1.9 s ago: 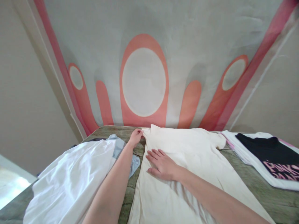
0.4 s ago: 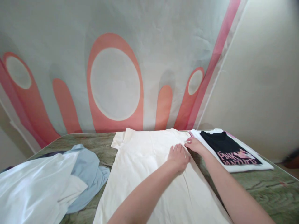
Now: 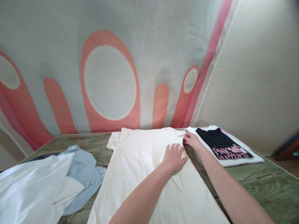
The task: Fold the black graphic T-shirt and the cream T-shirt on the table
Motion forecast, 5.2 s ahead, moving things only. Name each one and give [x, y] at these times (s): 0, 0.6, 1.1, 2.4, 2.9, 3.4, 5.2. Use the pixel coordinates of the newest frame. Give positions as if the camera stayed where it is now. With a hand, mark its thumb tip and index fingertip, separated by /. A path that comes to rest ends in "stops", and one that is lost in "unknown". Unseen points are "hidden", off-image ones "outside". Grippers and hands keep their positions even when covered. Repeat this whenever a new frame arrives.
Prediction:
right hand: [184, 137]/[184, 137] [180, 137]/[179, 135] [186, 140]/[183, 135] [181, 122]/[181, 124] [186, 128]/[184, 126] [187, 129]/[183, 128] unknown

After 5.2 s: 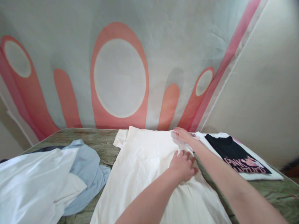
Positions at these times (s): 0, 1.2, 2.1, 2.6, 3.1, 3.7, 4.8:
cream T-shirt: [157, 164] [157, 165] [161, 165] [157, 166] [157, 166] [158, 167] [159, 171]
left hand: [199, 169]/[195, 159] [201, 172]/[195, 159] [163, 146]/[163, 144] [126, 138]/[124, 135] [117, 136]/[114, 132] [123, 141]/[121, 140] [117, 146]/[117, 146]

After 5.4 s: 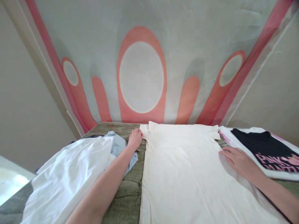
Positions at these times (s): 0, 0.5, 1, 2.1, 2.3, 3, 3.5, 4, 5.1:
cream T-shirt: [182, 159] [184, 157] [185, 157] [183, 160] [178, 157] [176, 152] [178, 152] [180, 153] [179, 151]
left hand: [142, 136]/[142, 136] [145, 140]/[147, 141] [145, 138]/[145, 139] [143, 138]/[144, 139] [146, 137]/[147, 138] [164, 143]/[164, 135] [164, 141]/[164, 136] [180, 145]/[179, 138] unknown
right hand: [225, 157]/[219, 154] [155, 164]/[152, 163] [146, 167]/[142, 167] [161, 154]/[158, 147] [183, 153]/[181, 144] [188, 146]/[189, 138] [204, 145]/[205, 139] [194, 154]/[193, 144] [267, 193]/[277, 195]

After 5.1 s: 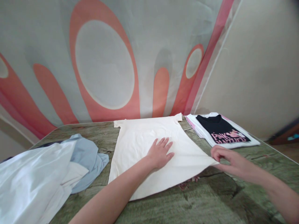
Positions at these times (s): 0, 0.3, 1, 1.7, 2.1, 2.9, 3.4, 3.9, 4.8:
cream T-shirt: [152, 144] [152, 144] [153, 145] [154, 138] stops
right hand: [215, 165]/[221, 164] [219, 160]/[224, 161] [204, 162]/[201, 160] [166, 136]/[166, 129] [166, 131]/[167, 126] [134, 145]/[135, 137] [134, 144]/[135, 138] [125, 161]/[119, 155] [121, 167]/[118, 155]

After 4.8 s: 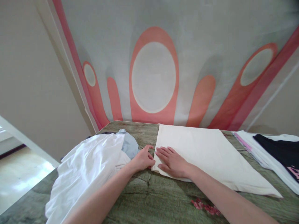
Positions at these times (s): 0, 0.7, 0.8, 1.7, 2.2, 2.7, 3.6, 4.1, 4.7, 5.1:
cream T-shirt: [196, 146] [195, 146] [195, 144] [193, 144] [194, 143] [192, 143] [192, 141] [195, 143] [198, 151] [199, 152]
left hand: [154, 163]/[154, 149] [155, 165]/[155, 150] [160, 160]/[159, 148] unknown
right hand: [160, 166]/[156, 153] [159, 167]/[155, 154] [159, 167]/[156, 154] [220, 178]/[219, 161] [272, 198]/[253, 184] [262, 186]/[253, 184] [277, 191]/[268, 188] [287, 196]/[273, 192] outside/[297, 223] [226, 187]/[217, 165]

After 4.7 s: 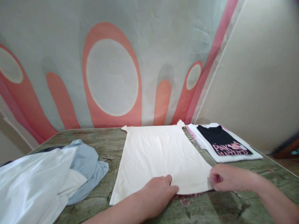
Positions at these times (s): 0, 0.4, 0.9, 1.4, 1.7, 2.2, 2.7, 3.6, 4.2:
cream T-shirt: [157, 151] [157, 151] [157, 151] [159, 153] [158, 152] [158, 153] [158, 161] stops
left hand: [171, 197]/[174, 195] [184, 205]/[178, 194] [170, 180]/[168, 162] unknown
right hand: [220, 184]/[218, 186] [179, 176]/[173, 159] [180, 177]/[176, 159] [199, 169]/[199, 157] [170, 160]/[168, 150] [185, 152]/[186, 143] [190, 165]/[189, 153] [165, 151]/[166, 142] [179, 154]/[181, 145]

